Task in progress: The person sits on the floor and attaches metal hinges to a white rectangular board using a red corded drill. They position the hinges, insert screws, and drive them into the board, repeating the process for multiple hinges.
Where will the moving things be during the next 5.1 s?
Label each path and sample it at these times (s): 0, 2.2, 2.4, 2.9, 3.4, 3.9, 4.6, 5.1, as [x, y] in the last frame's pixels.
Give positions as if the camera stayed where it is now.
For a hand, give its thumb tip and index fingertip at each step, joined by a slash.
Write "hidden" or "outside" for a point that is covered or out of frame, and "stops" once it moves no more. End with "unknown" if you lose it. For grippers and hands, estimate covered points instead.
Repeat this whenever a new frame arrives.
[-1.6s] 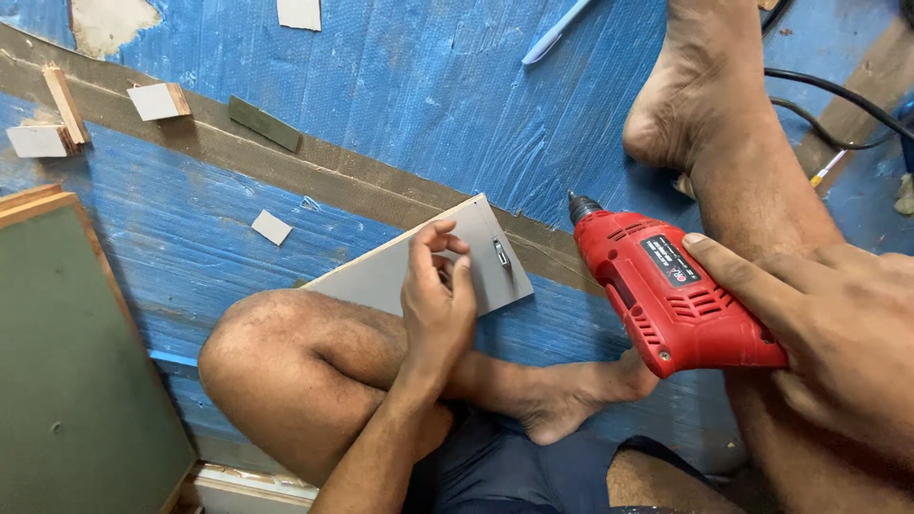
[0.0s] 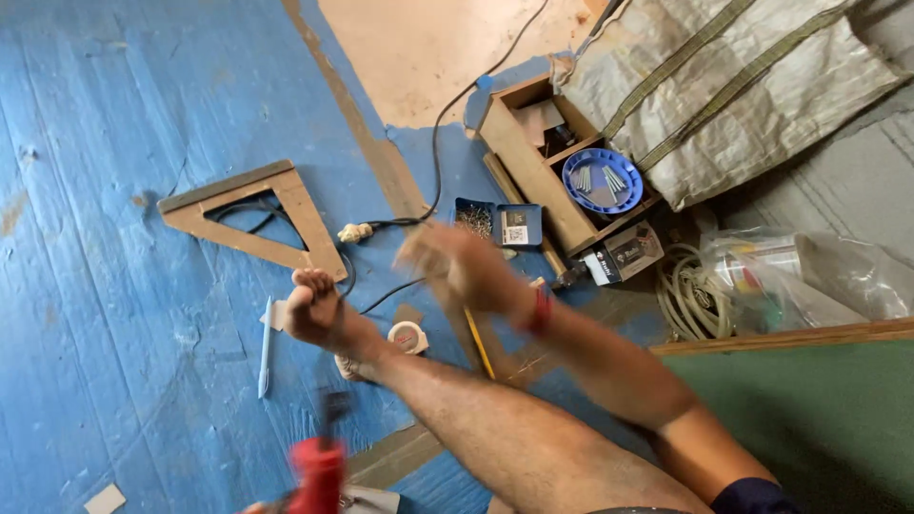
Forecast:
red corded drill: [317, 474] outside outside [238, 510] [283, 490] outside outside outside
small metal screw: hidden [437, 401] [410, 417] [299, 484] outside outside outside outside
left hand: [193, 493]/[184, 490] outside outside outside/[198, 485] outside/[249, 495] outside/[210, 487] outside outside
right hand: [418, 269]/[405, 262] [337, 232]/[319, 219] [345, 236]/[335, 217] [205, 449]/[185, 442] outside outside outside outside

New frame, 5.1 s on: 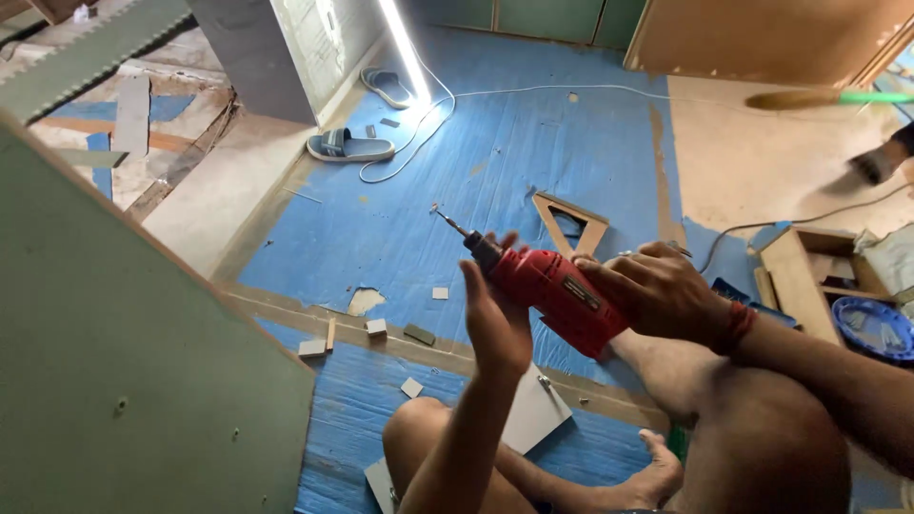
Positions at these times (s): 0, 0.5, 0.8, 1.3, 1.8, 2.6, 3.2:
red corded drill: [560, 294] [586, 330] [594, 348] [643, 329] [623, 325] stops
small metal screw: [436, 211] [465, 268] [509, 303] [558, 329] [548, 338] stops
left hand: [462, 266]/[495, 237] [463, 277]/[483, 274] [506, 315]/[517, 308] [560, 319]/[574, 320] [554, 331]/[591, 323] [574, 318]/[601, 326] [571, 316]/[599, 325]
right hand: [599, 296]/[579, 265] [624, 322]/[592, 294] [651, 341]/[597, 300] [580, 231]/[587, 252] [569, 230]/[579, 245] [553, 258]/[599, 243] [574, 313]/[587, 241]

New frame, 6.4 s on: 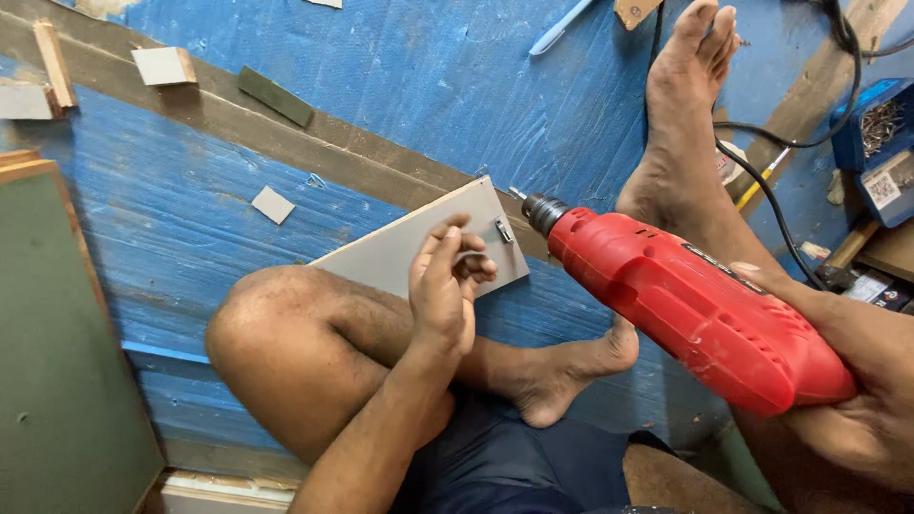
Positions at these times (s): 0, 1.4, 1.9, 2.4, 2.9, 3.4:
red corded drill: [683, 304] [701, 293] [692, 303] [683, 313] [683, 315] [695, 326]
left hand: [454, 232]/[473, 216] [537, 229]/[538, 212] [475, 192]/[490, 184] [482, 195]/[499, 191] [475, 197]/[497, 197] [488, 207]/[511, 199]
right hand: [831, 369]/[816, 274] [762, 364]/[764, 265] unknown

